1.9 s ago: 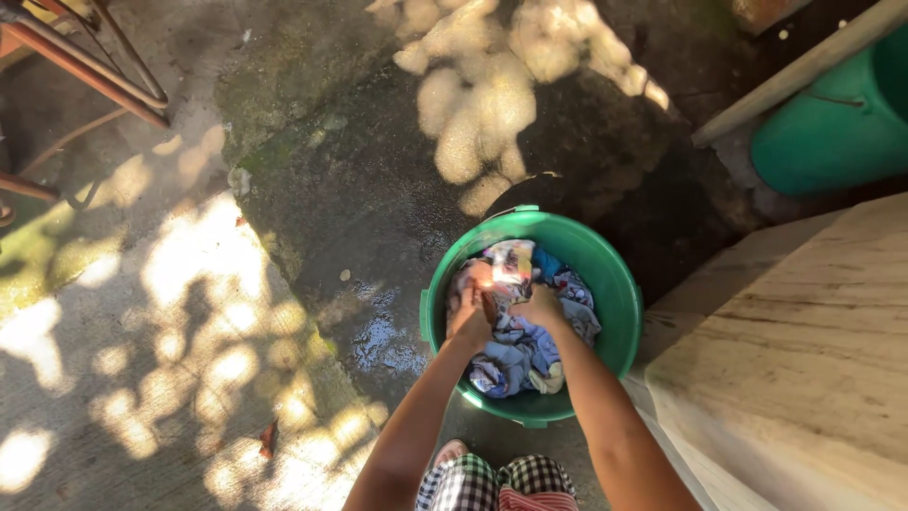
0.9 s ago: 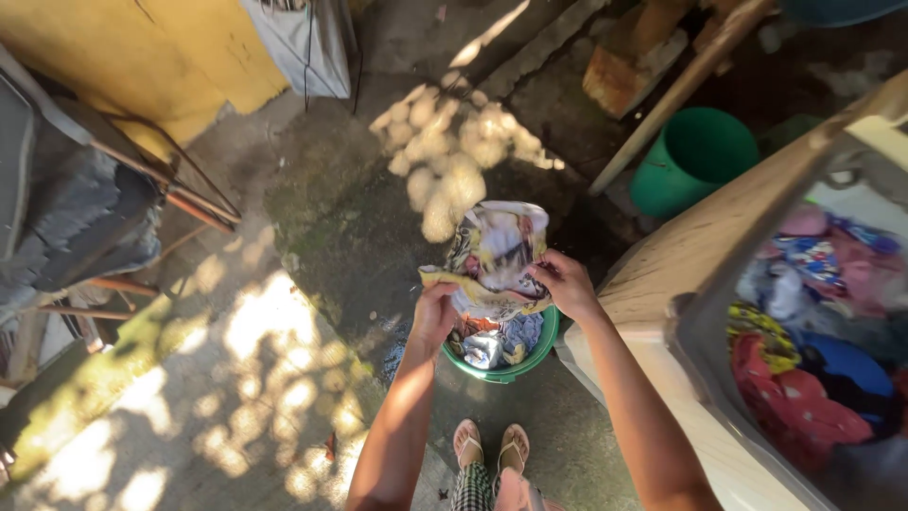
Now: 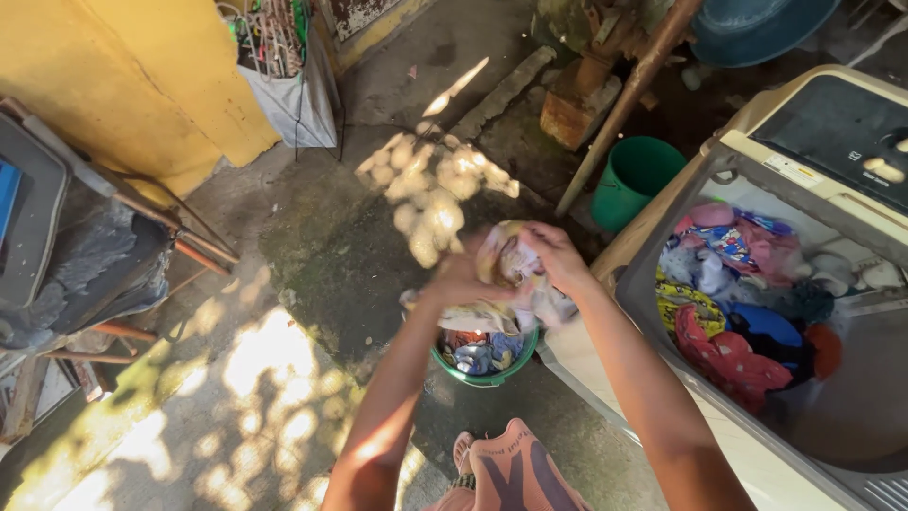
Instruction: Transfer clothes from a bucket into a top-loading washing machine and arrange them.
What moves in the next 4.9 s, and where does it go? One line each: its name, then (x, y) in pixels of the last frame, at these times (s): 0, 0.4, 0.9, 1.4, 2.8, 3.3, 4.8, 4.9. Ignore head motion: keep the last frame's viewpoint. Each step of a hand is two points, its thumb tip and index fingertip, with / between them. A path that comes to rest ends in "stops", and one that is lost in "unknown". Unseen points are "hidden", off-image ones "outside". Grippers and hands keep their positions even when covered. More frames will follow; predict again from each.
yellow and white patterned garment: (504, 281) (516, 300) (494, 286) (501, 282) (477, 277) (506, 277) (780, 302) (765, 309)
left hand: (513, 295)/(495, 239) (533, 247)/(530, 266) (475, 224)/(478, 219) (478, 286)/(484, 299) (453, 244)/(461, 239) (504, 235)/(508, 218) (778, 257)/(764, 220) (754, 304)/(753, 245)
right hand: (528, 233)/(526, 228) (532, 281)/(524, 287) (508, 269)/(497, 262) (532, 238)/(520, 230) (507, 261)/(501, 262) (526, 302)/(568, 229) (803, 340)/(838, 325) (753, 328)/(787, 302)

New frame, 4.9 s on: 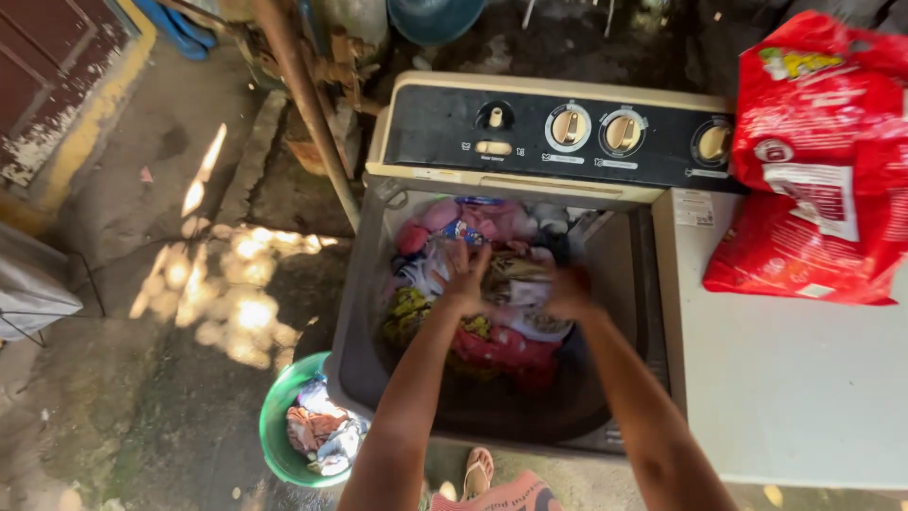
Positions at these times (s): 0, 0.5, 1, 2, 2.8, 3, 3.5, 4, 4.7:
yellow and white patterned garment: (519, 288) (504, 273) hidden hidden hidden hidden hidden hidden hidden
blue striped garment: (350, 429) (350, 429) (350, 429) (350, 429) (350, 429) (350, 429) (350, 429) (331, 429) (239, 443)
dusty pink garment: (492, 223) (492, 223) (500, 241) (486, 279) (458, 284) stops
left hand: (502, 295)/(477, 240) (468, 280)/(490, 258) (479, 276)/(482, 268) (456, 288)/(457, 279) (250, 427)/(237, 413) (263, 449)/(258, 440) (311, 448)/(307, 438) (327, 461)/(303, 446) (258, 440)/(242, 431)
right hand: (523, 307)/(540, 264) (502, 297)/(512, 260) (513, 255)/(530, 237) (498, 278)/(493, 268) (266, 443)/(257, 429) (291, 435)/(294, 419) (319, 416)/(301, 403) (330, 423)/(333, 416) (227, 425)/(228, 411)

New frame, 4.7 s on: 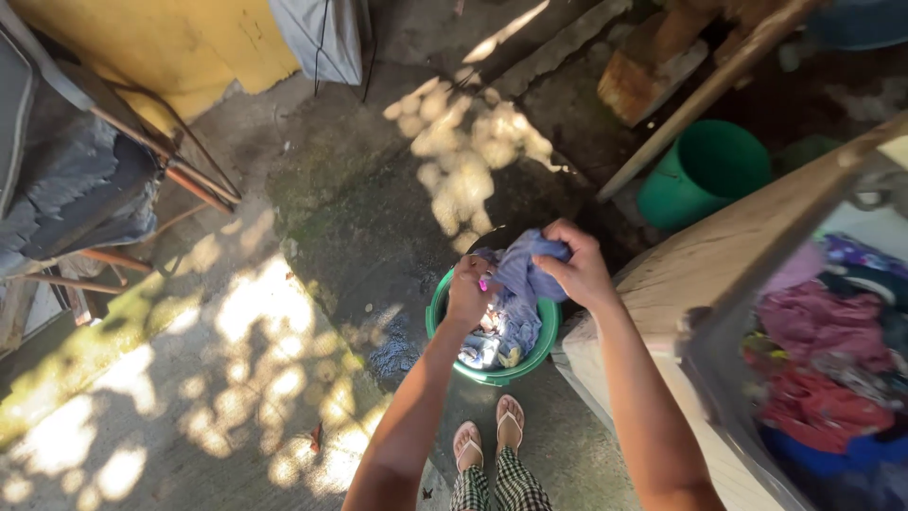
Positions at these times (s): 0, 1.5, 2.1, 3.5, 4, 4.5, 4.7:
blue striped garment: (522, 281) outside outside outside outside (904, 382) outside
left hand: (498, 287)/(491, 269) outside (880, 298)/(877, 295) (879, 431)/(811, 391) outside outside (873, 245)/(886, 252)
right hand: (534, 259)/(547, 248) outside outside outside outside outside outside

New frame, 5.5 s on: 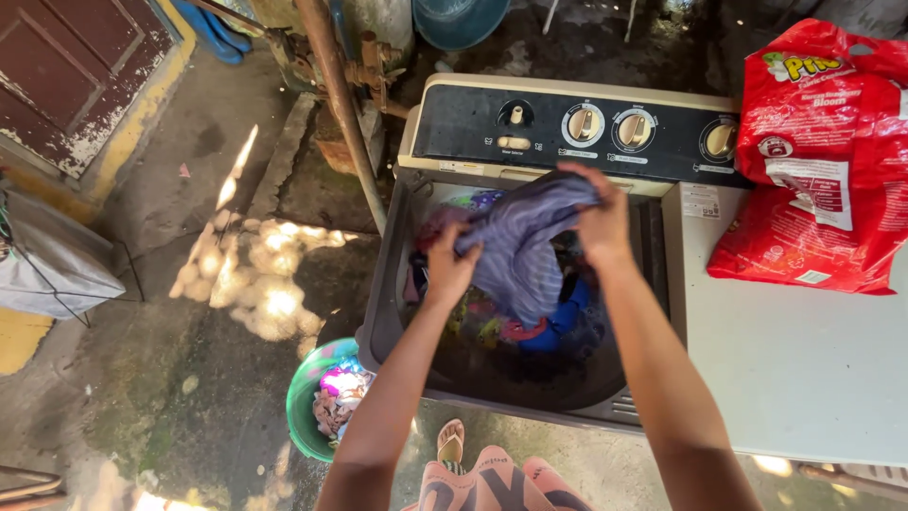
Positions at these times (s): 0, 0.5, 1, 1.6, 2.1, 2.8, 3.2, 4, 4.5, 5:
blue striped garment: (525, 241) (503, 265) (477, 301) (459, 315) stops
lavender printed pants: hidden hidden hidden hidden (374, 397) (376, 404) (337, 396) (292, 377) (266, 350) (255, 368)
left hand: (488, 250)/(479, 239) (463, 235)/(463, 210) (451, 266)/(454, 245) (273, 394)/(271, 384) (317, 416)/(316, 407) (350, 419)/(341, 402) (360, 413)/(322, 380) (244, 378)/(262, 363) (266, 387)/(250, 355) (245, 356)/(241, 360)
right hand: (572, 206)/(568, 161) (562, 240)/(564, 218) (497, 282)/(501, 256) (298, 425)/(286, 406) (375, 394)/(365, 374) (369, 387)/(371, 381) (331, 378)/(328, 371) (339, 338)/(342, 351) (296, 342)/(281, 335) (296, 339)/(291, 328)

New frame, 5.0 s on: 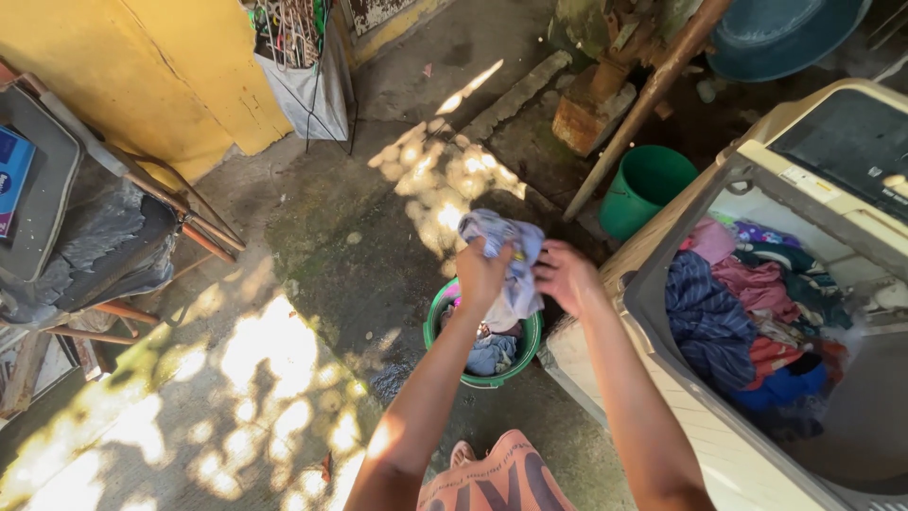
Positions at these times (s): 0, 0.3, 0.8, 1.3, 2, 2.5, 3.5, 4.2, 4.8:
lavender printed pants: (508, 258) (523, 268) (525, 314) (525, 280) (533, 300) (526, 299) (537, 286) (515, 285) (525, 287)
left hand: (510, 244)/(499, 245) (520, 266)/(509, 252) (553, 241)/(552, 247) (536, 317)/(489, 243) (554, 277)/(561, 268) (537, 271)/(534, 262) (542, 308)/(538, 269) (507, 252)/(497, 237) (543, 274)/(530, 260)
right hand: (546, 255)/(547, 244) (569, 228)/(557, 238) (556, 271)/(551, 260) (551, 228)/(539, 229) (533, 251)/(511, 255) (528, 264)/(509, 273) (538, 240)/(530, 245) (518, 262)/(503, 257) (532, 234)/(510, 248)

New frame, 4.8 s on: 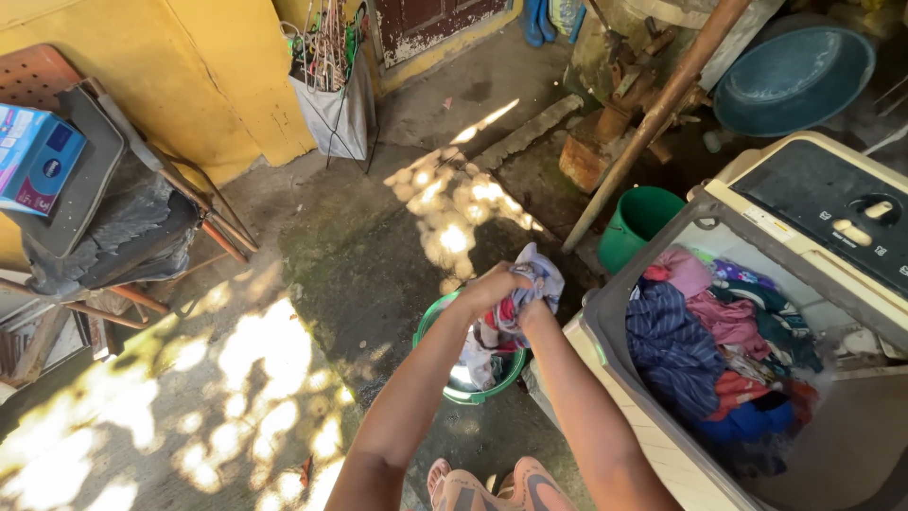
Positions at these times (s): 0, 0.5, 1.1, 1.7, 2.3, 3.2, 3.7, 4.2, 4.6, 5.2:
lavender printed pants: (518, 295) (539, 272) (484, 302) (525, 276) (483, 307) (494, 281) (497, 289) (492, 290) (493, 289) (498, 282)
left hand: (533, 281)/(524, 269) (453, 268)/(458, 277) (460, 289)/(443, 280) (489, 295)/(485, 281) (517, 299)/(526, 285) (499, 289)/(487, 273) (488, 287)/(480, 273) (490, 290)/(477, 271) (496, 272)/(495, 273) (454, 254)/(450, 263)
right hand: (530, 248)/(508, 259) (591, 228)/(618, 226) (498, 255)/(497, 247) (553, 238)/(554, 236) (498, 273)/(483, 270) (492, 249)/(481, 251) (497, 254)/(485, 253) (499, 256)/(486, 256) (490, 260)/(477, 259) (555, 282)/(590, 263)

